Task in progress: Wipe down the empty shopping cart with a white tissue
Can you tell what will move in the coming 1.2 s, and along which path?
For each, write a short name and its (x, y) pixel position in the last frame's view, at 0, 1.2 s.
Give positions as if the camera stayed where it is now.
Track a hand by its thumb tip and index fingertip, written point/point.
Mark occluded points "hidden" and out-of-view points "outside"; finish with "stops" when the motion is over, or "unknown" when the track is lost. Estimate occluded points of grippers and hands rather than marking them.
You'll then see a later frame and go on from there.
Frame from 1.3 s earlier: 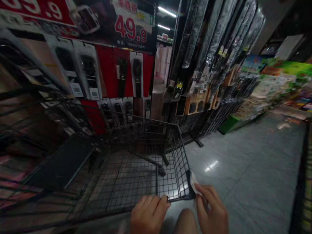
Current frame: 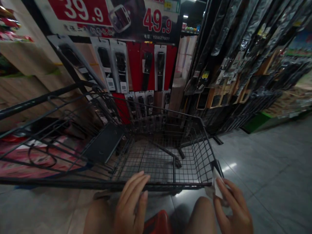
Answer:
left hand: (145, 194)/(148, 178) (165, 183)/(164, 174)
right hand: (217, 195)/(216, 179) (225, 184)/(221, 179)

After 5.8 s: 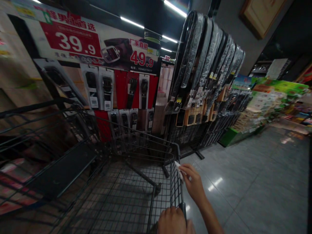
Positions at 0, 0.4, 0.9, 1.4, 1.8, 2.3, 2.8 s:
white tissue: (178, 169) (176, 149) (177, 167) (178, 176) (180, 176) (189, 192) (178, 186)
right hand: (183, 172)/(177, 169) (181, 150)/(176, 148) (182, 169)/(176, 165) (185, 175)/(177, 174) (184, 177)/(176, 176) (192, 191)/(189, 188) (181, 183)/(180, 183)

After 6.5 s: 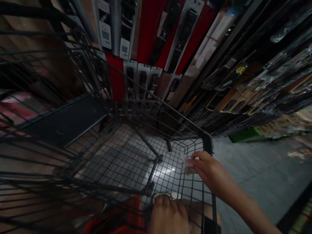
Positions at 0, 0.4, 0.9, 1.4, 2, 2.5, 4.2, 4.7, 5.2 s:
white tissue: (188, 165) hidden hidden hidden hidden (181, 201) hidden hidden (182, 212)
black wire shopping cart: (124, 150) (119, 148) (125, 152) (123, 150) (124, 151) (121, 154) (124, 156) stops
left hand: (175, 213)/(173, 210) (168, 155)/(178, 139) (170, 126)/(181, 112) (172, 128)/(184, 114) (173, 126)/(186, 116) (152, 170)/(153, 170) (153, 175)/(154, 177) (154, 175)/(155, 175) (154, 176)/(156, 175)
right hand: (196, 165)/(189, 165) (194, 183)/(192, 182) (191, 173)/(190, 175) (190, 148)/(188, 151) (187, 182)/(183, 181) (185, 199)/(180, 194) (187, 184)/(184, 183) unknown

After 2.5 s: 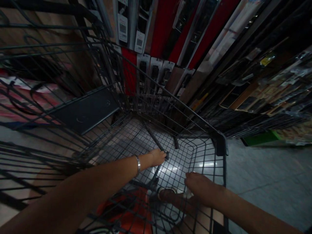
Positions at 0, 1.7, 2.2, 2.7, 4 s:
white tissue: (188, 193) hidden hidden (189, 204) (191, 197)
left hand: (159, 162)/(161, 163) (160, 167)/(161, 169) (161, 167)/(162, 168) stops
right hand: (193, 192)/(188, 187) (195, 178)/(192, 177) unknown

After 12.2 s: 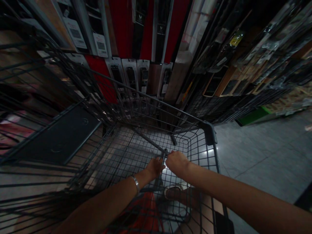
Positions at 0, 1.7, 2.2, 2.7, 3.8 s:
white tissue: (165, 162) hidden (161, 159) hidden (158, 168)
left hand: (160, 173)/(163, 170) (160, 175)/(163, 168) (156, 167)/(158, 165) (133, 166)/(135, 164) (142, 169)/(151, 160)
right hand: (172, 165)/(171, 166) (180, 164)/(178, 161) (169, 165)/(166, 160) (159, 156)/(156, 156) (149, 184)/(150, 177)

